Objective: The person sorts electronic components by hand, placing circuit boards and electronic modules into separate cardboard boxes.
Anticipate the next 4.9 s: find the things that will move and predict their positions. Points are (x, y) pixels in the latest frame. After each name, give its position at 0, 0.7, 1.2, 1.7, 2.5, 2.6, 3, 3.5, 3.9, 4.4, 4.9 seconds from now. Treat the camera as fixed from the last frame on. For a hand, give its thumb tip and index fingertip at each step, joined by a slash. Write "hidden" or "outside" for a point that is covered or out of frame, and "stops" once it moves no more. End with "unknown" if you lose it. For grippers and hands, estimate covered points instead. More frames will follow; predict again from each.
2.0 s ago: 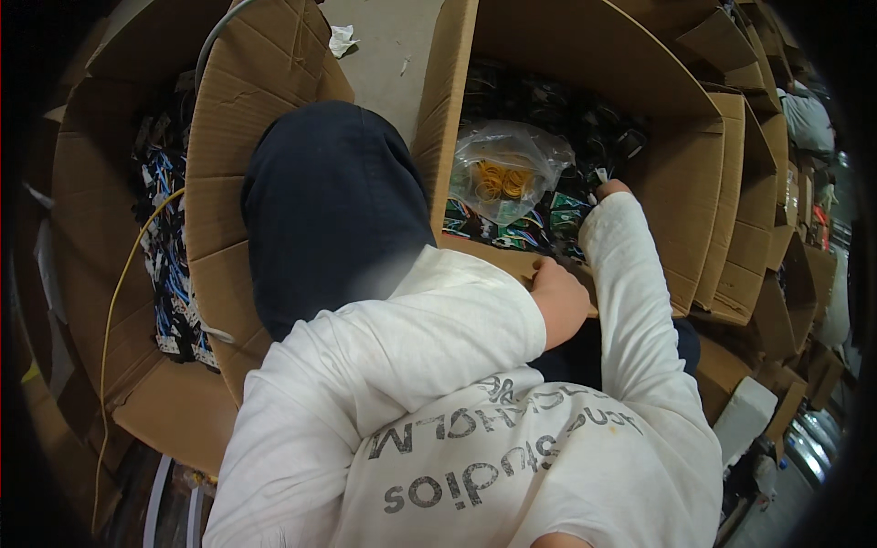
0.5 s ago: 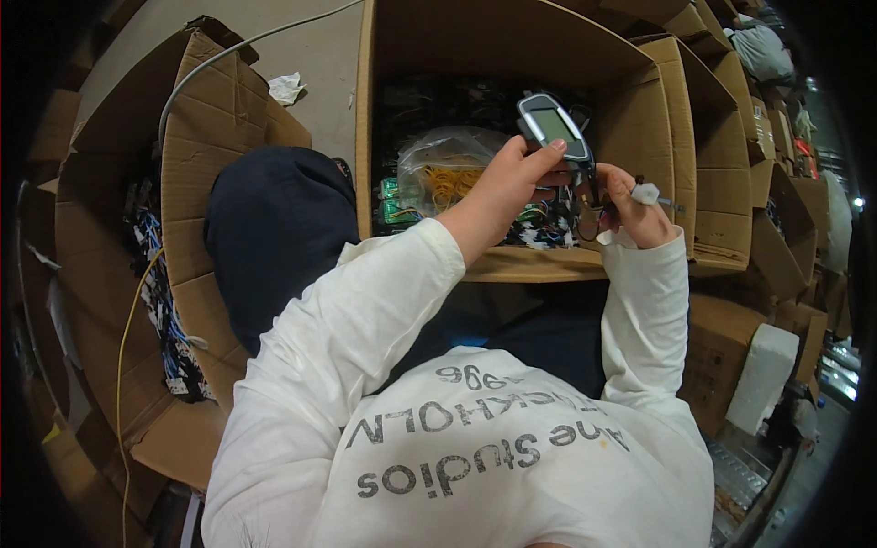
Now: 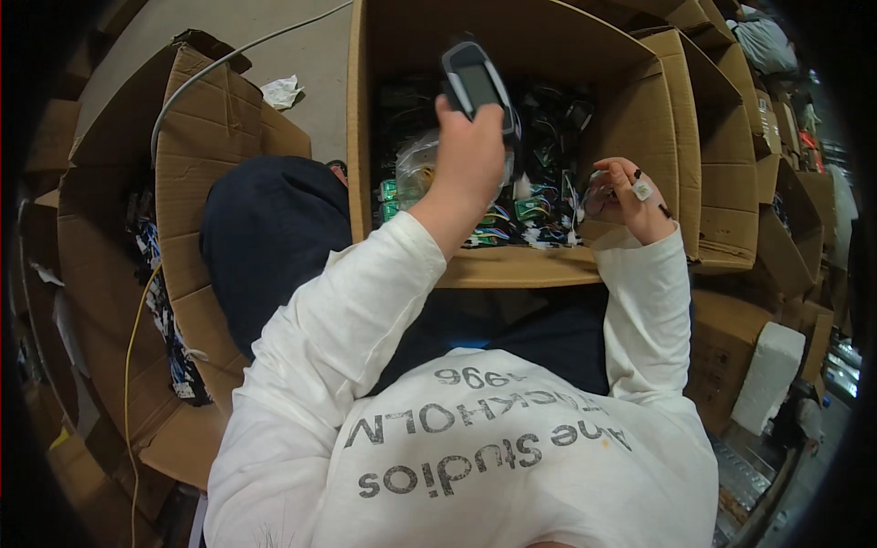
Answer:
black display module with green circuit board and wires: (477, 88) (549, 150) (571, 159) (586, 186) (587, 182) (587, 184) (589, 191) (588, 186) (588, 150) (590, 197) (578, 174)
yellow rubber band: hidden hidden hidden (646, 165) (621, 173) (623, 175) (629, 176) (637, 178) (615, 174) (660, 168) (618, 168)
left hand: (498, 111)/(487, 100) (557, 162)/(545, 161) (574, 169)/(568, 168) (584, 200)/(573, 191) (573, 194)/(551, 167) (574, 195)/(552, 165) (577, 214)/(559, 169) (566, 204)/(557, 181) (568, 175)/(565, 149) (565, 214)/(568, 194) (562, 192)/(555, 173)
right hand: (617, 163)/(600, 170) (555, 245)/(545, 225) (621, 178)/(648, 128) (622, 178)/(683, 135) (598, 184)/(673, 120) (600, 186)/(675, 122) (608, 182)/(672, 125) (610, 199)/(689, 125) (589, 194)/(659, 132) (641, 185)/(722, 135) (595, 174)/(652, 129)

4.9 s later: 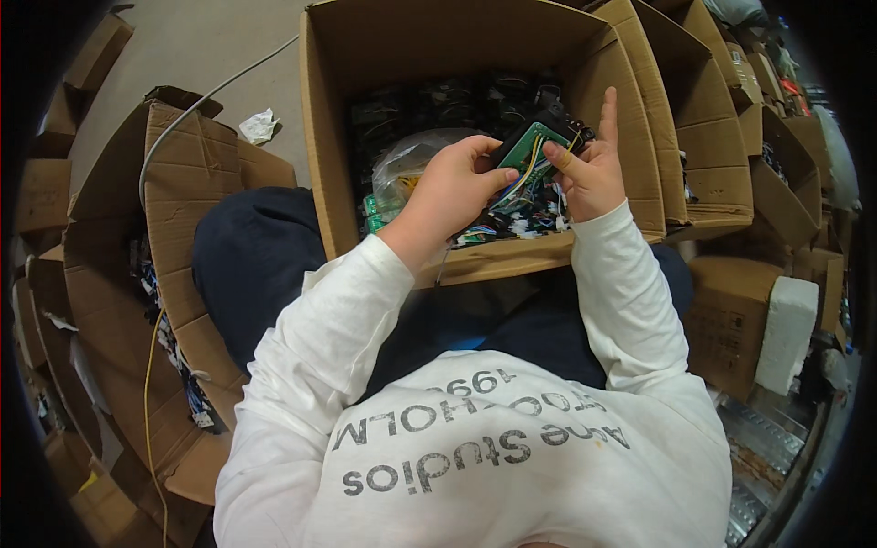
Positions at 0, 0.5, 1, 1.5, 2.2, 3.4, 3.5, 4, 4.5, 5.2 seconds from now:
black display module with green circuit board and wires: (533, 155) (532, 146) (525, 135) (528, 185) (552, 144) hidden hidden hidden hidden hidden
yellow rubber band: (574, 141) (572, 140) (565, 143) (580, 143) (626, 143) hidden hidden hidden hidden hidden
left hand: (519, 176)/(512, 158) (508, 153)/(494, 147) (505, 145)/(504, 148) (515, 190)/(498, 184) (520, 147)/(529, 152) (519, 286)/(521, 265) (512, 285)/(516, 266) (507, 289)/(508, 276) (505, 290)/(505, 276) (513, 289)/(515, 272)
right hand: (547, 151)/(605, 95) (549, 143)/(592, 101) (534, 164)/(587, 114) (554, 174)/(651, 91) (615, 174)/(685, 85) (565, 128)/(565, 107) (502, 172)/(495, 155) (444, 216)/(433, 201) (436, 184)/(433, 180) (524, 173)/(539, 153)

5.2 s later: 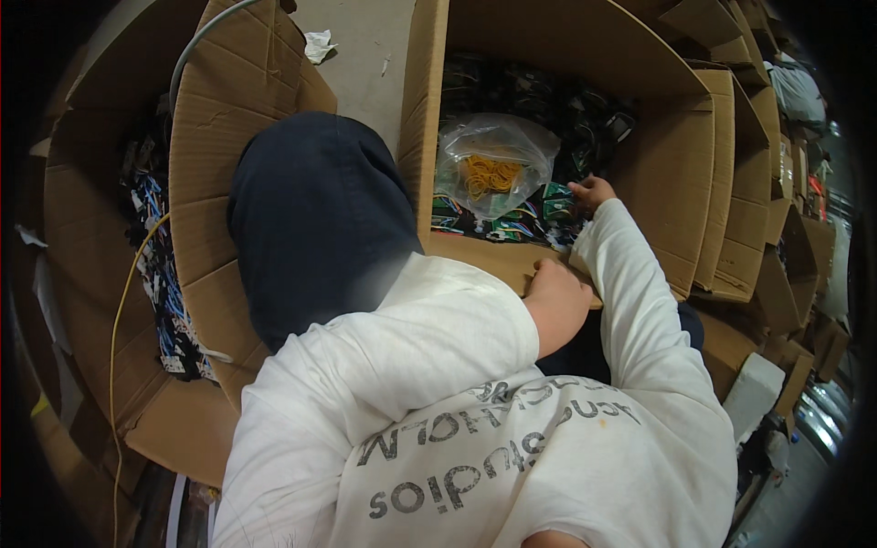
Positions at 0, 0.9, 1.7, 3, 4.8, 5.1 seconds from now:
black display module with green circuit board and wires: hidden hidden (670, 170) (682, 222) hidden (644, 292)
yellow rubber band: hidden hidden hidden (710, 226) (638, 258) (665, 238)
left hand: (571, 311)/(574, 295) (570, 307)/(563, 293) (594, 299)/(593, 266) (657, 179)/(660, 158) (576, 277)/(572, 264) (609, 279)/(617, 266)
right hand: (574, 187)/(591, 172) (559, 206)/(547, 186) (670, 171)/(681, 161) (720, 196)/(685, 189) (598, 290)/(601, 216) (671, 208)/(646, 198)

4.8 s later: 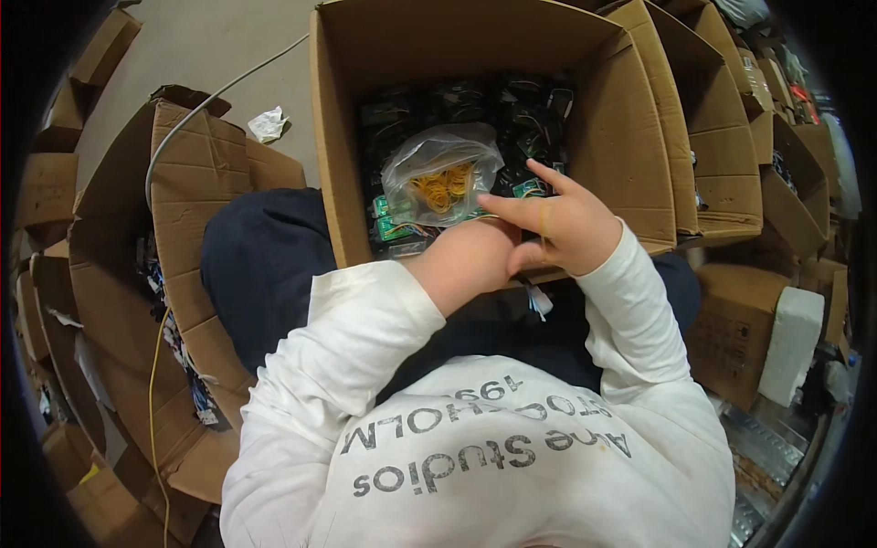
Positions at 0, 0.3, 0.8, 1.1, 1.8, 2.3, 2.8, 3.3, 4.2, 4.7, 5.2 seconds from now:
black display module with green circuit board and wires: hidden (580, 256) (566, 250) (553, 274) (556, 266) (651, 131) hidden hidden hidden hidden hidden
black and silver display module: hidden hidden (558, 222) (547, 251) (549, 245) hidden hidden hidden hidden hidden hidden
yellow rubber band: (545, 222) (591, 193) (545, 251) (583, 250) (565, 249) hidden hidden hidden hidden hidden hidden
left hand: (508, 262)/(506, 251) (533, 254)/(540, 238) (559, 285)/(535, 291) (540, 301)/(518, 300) (534, 303)/(522, 276) (529, 203)/(516, 156) (520, 296)/(520, 278) (498, 303)/(507, 284) (490, 309)/(498, 282) (496, 306)/(501, 278) (489, 285)/(484, 261)
right hand: (511, 267)/(488, 194) (579, 158)/(561, 160) (597, 274)/(579, 167) (574, 286)/(556, 237) (575, 280)/(575, 253) (669, 139)/(665, 135) (504, 181)/(503, 173) (458, 215)/(451, 201) (465, 183)/(463, 176) (509, 121)/(510, 111) (511, 84)/(514, 75)

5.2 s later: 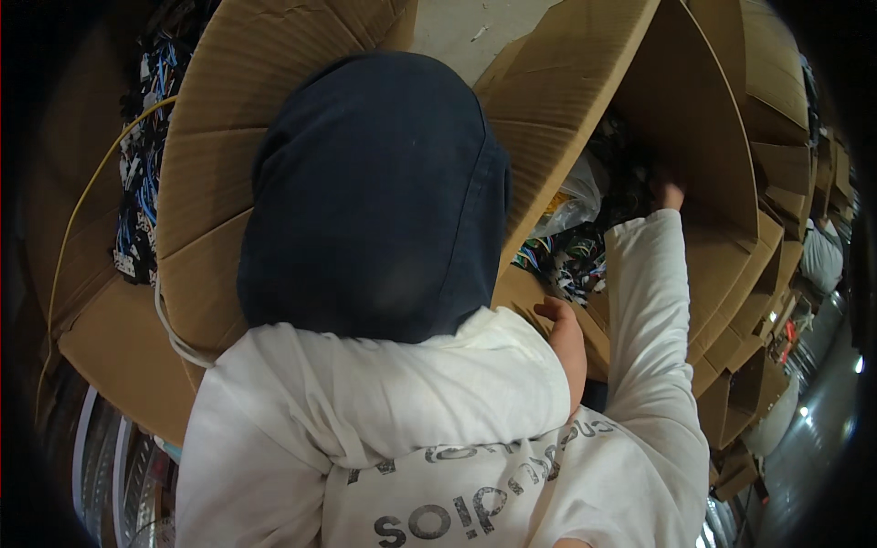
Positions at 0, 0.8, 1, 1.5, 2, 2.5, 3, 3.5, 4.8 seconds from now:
black display module with green circuit board and wires: hidden (662, 211) (684, 247) (665, 343) (680, 303) (689, 330) (660, 348) (667, 351) (701, 362)
black and silver display module: hidden hidden hidden (657, 362) (657, 315) (668, 338) (655, 369) (659, 375) hidden
left hand: (551, 367)/(555, 336) (535, 361)/(545, 334) (560, 370)/(561, 349) (638, 369)/(681, 320) (678, 333)/(669, 280) (692, 351)/(667, 329) (665, 346)/(640, 311) (671, 370)/(640, 340) (699, 412)/(690, 392)
right hand: (654, 165)/(660, 157) (681, 206)/(691, 198) (700, 261)/(711, 254) (697, 355)/(702, 336) (698, 323)/(691, 308) (694, 340)/(697, 317) (686, 354)/(690, 323) (705, 357)/(714, 328) (735, 370)/(729, 320)

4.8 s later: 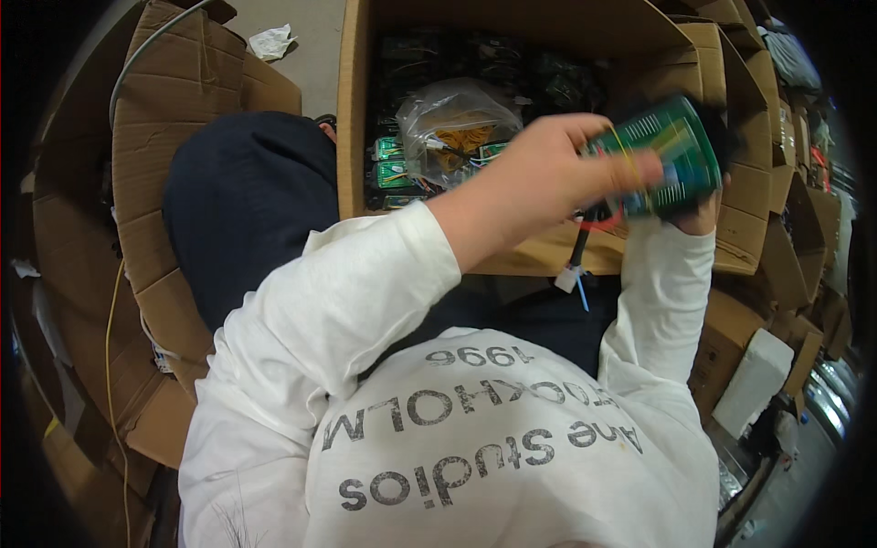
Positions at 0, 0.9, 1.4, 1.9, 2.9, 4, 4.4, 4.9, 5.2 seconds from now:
black display module with green circuit board and wires: (658, 159) (763, 174) hidden hidden hidden hidden hidden hidden hidden
left hand: (662, 194)/(646, 187) (581, 204)/(578, 187) (559, 271)/(552, 265) (565, 281)/(554, 278) (600, 204)/(570, 213) (528, 279)/(538, 263) stops
right hand: (714, 146)/(687, 117) (760, 184)/(769, 178) (575, 191)/(563, 172) (546, 195)/(562, 198) (510, 237)/(505, 212) (474, 164)/(469, 149) (475, 164)/(473, 150) (476, 162)/(478, 143) (477, 141)/(476, 136)

